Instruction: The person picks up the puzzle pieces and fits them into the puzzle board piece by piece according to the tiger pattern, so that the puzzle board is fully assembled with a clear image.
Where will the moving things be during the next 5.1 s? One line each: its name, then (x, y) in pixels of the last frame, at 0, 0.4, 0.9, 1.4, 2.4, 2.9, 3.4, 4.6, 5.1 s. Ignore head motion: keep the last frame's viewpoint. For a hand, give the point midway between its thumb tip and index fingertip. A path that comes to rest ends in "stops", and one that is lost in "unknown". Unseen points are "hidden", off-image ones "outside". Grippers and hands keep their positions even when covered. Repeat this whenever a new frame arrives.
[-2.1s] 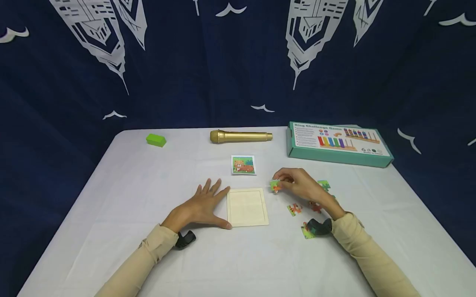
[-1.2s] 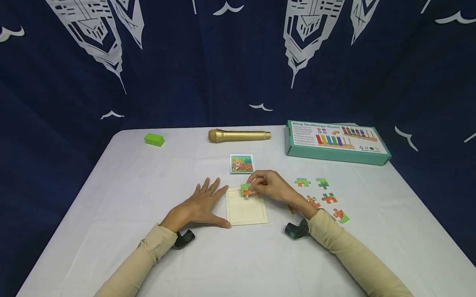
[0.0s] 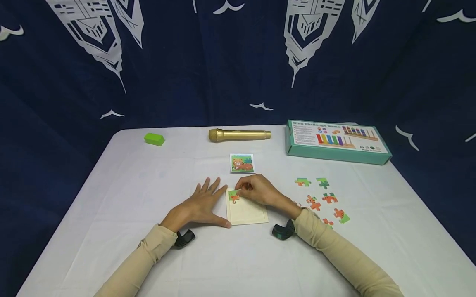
green and orange edge puzzle piece: (303, 181) (303, 181) (303, 181) (303, 181) (303, 182) (303, 182) (301, 180) (293, 173) (284, 176)
right hand: (242, 193) (243, 193) (244, 194) (270, 182) (310, 181) (310, 181) (310, 180) (300, 175) (292, 178)

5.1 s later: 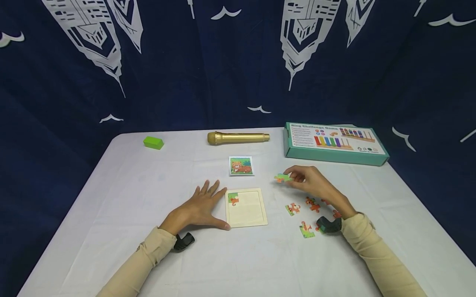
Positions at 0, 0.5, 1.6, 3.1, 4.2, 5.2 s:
green and orange edge puzzle piece: (283, 177) (271, 181) (246, 194) stops
right hand: (291, 180) (279, 183) (254, 194) (249, 198) (250, 200) (262, 194)

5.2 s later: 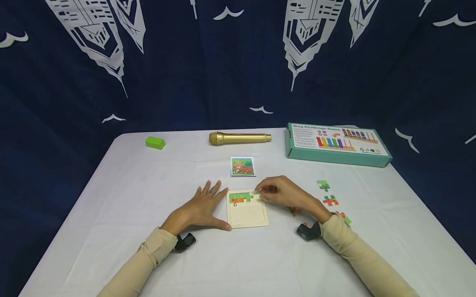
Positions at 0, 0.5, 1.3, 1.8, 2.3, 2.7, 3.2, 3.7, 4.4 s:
green corner puzzle piece: (324, 185) (324, 185) (324, 185) (324, 185) (323, 183) (324, 183) (324, 183) (322, 180) (308, 175)
right hand: (263, 194) (286, 187) (321, 179) (329, 182) (328, 185) (330, 185) (331, 184) (330, 180) (315, 175)

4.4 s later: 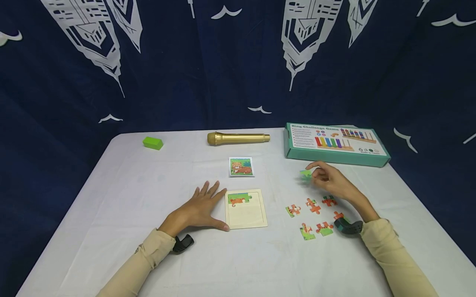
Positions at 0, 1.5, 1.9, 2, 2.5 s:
green corner puzzle piece: (306, 175) (257, 192) (255, 197) stops
right hand: (314, 175) (267, 192) (263, 196) stops

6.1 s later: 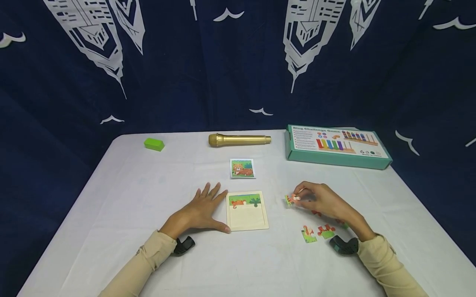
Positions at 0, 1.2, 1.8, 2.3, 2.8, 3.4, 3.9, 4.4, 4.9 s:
tiger face edge puzzle piece: (292, 200) (264, 199) (251, 201) (241, 205) (237, 207) stops
right hand: (300, 201) (272, 200) (259, 202) (250, 206) (245, 209) stops

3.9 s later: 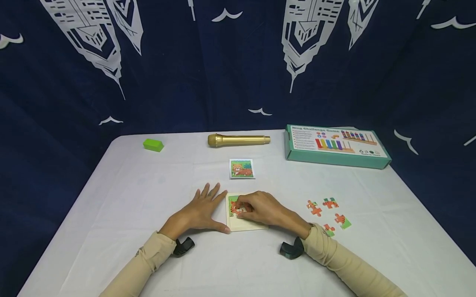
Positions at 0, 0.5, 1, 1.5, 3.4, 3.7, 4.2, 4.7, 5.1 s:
orange center puzzle piece: (314, 208) (314, 208) (314, 208) hidden (312, 206) (306, 201) (296, 195) (279, 198) (268, 199)
right hand: (243, 214) (243, 213) (245, 211) (271, 201) (320, 204) (316, 201) (304, 193) (286, 194) (276, 194)

